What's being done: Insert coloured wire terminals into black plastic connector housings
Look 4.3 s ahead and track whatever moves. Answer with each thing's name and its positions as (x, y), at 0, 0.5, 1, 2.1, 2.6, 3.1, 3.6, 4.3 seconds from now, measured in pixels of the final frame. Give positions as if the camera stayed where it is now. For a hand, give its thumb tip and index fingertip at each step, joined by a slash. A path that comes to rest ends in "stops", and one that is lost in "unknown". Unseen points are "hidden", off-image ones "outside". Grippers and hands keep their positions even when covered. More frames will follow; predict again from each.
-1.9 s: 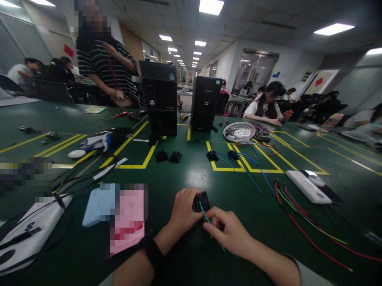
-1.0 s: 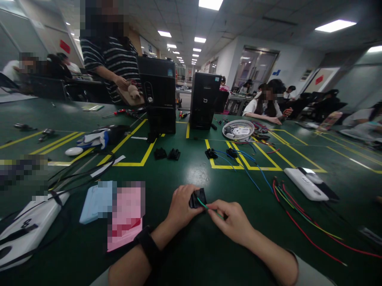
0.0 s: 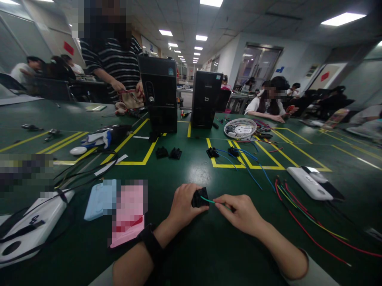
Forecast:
short green wire: (215, 202) (204, 216) (212, 206) (213, 209) (209, 212) (215, 205) (207, 214) (209, 210)
right hand: (219, 205)/(214, 204) (205, 222)/(202, 219) (215, 208)/(211, 208) (215, 212)/(214, 217) (211, 214)/(205, 215) (218, 207)/(215, 211) (212, 220)/(204, 217) (215, 214)/(207, 209)

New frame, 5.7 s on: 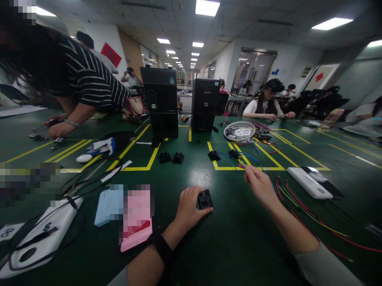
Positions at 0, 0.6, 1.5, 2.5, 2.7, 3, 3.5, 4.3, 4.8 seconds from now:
black connector housing: (205, 200) (206, 200) (206, 200) (204, 201) (204, 200) (203, 163) (197, 160) stops
black connector housing with blue wire: (235, 154) (235, 154) (235, 154) (235, 154) (235, 154) (235, 154) (235, 154) (248, 140) (207, 199)
long blue wire: (261, 168) (261, 168) (261, 168) (261, 168) (261, 168) (261, 168) (261, 168) (244, 190) (232, 205)
left hand: (211, 210)/(205, 193) (212, 210)/(207, 193) (212, 210)/(207, 193) (211, 209)/(201, 183) (210, 209)/(199, 181) (208, 202)/(195, 177) (205, 196)/(207, 196) (206, 197)/(207, 198) (210, 204)/(199, 181)
right hand: (246, 167)/(239, 165) (217, 150)/(215, 149) (213, 152)/(214, 150) (211, 211)/(200, 193) (211, 207)/(201, 189) (204, 169)/(201, 158) (205, 154)/(205, 146) (255, 145)/(256, 142) (228, 208)/(221, 194)

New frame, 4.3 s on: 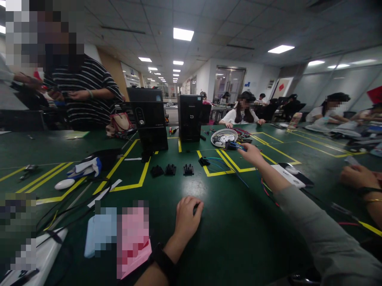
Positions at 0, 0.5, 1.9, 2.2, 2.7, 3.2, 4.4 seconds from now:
black connector housing with blue wire: (231, 145) (202, 205) stops
long blue wire: (233, 190) (225, 206) (253, 246) (249, 243) (248, 240) (249, 239) (250, 235)
short blue wire: hidden hidden (220, 235) (221, 225) stops
left hand: (201, 203)/(202, 205) (205, 210)/(193, 190) (203, 211)/(202, 198) stops
right hand: (238, 149)/(238, 147) (221, 209)/(214, 198) (209, 223)/(211, 216) (210, 211)/(209, 209) (210, 212)/(208, 212) (211, 208)/(211, 213) (213, 209)/(213, 213)

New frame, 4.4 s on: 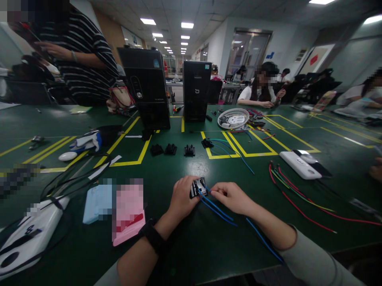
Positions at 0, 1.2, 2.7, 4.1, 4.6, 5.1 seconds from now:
long blue wire: (249, 222) (250, 225) (250, 228) (252, 171) (256, 164) hidden
right hand: (212, 192)/(211, 196) (211, 193)/(210, 197) (210, 195)/(212, 202) (235, 147)/(237, 150) (244, 138)/(244, 142) unknown

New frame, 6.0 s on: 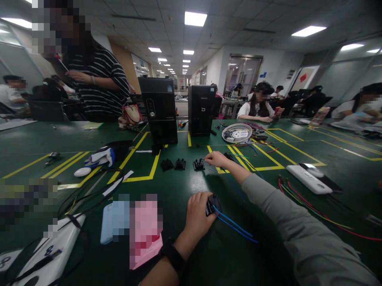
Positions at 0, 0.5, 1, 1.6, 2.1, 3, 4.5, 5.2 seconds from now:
black connector housing: (199, 164) (199, 164) (200, 162) (200, 161) (212, 161) (220, 160) (223, 162) (223, 162)
short blue wire: (235, 225) (234, 224) (235, 224) (234, 224) (235, 224) (235, 223) (219, 214) (229, 216)
right hand: (203, 161)/(206, 162) (202, 161)/(204, 160) (202, 160)/(202, 158) (201, 159)/(202, 157) (215, 159)/(215, 156) (224, 161)/(224, 158) (223, 216)/(221, 220) (224, 217)/(220, 219)

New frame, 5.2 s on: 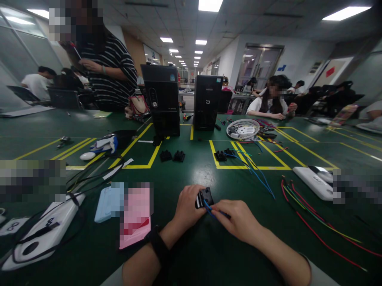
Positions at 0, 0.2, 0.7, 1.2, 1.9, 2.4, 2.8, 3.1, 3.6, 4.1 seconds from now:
short blue wire: (220, 211) (218, 203) (214, 208) (214, 211) (216, 201) (216, 202) (212, 206) (268, 173) (257, 164) (235, 154)
right hand: (214, 211)/(210, 213) (218, 205)/(214, 207) (218, 211)/(214, 211) (216, 212)/(212, 212) (219, 205)/(215, 203) (220, 206)/(215, 203) (218, 208)/(212, 205) (265, 181)/(265, 174) (260, 166)/(259, 164) (233, 154)/(232, 154)

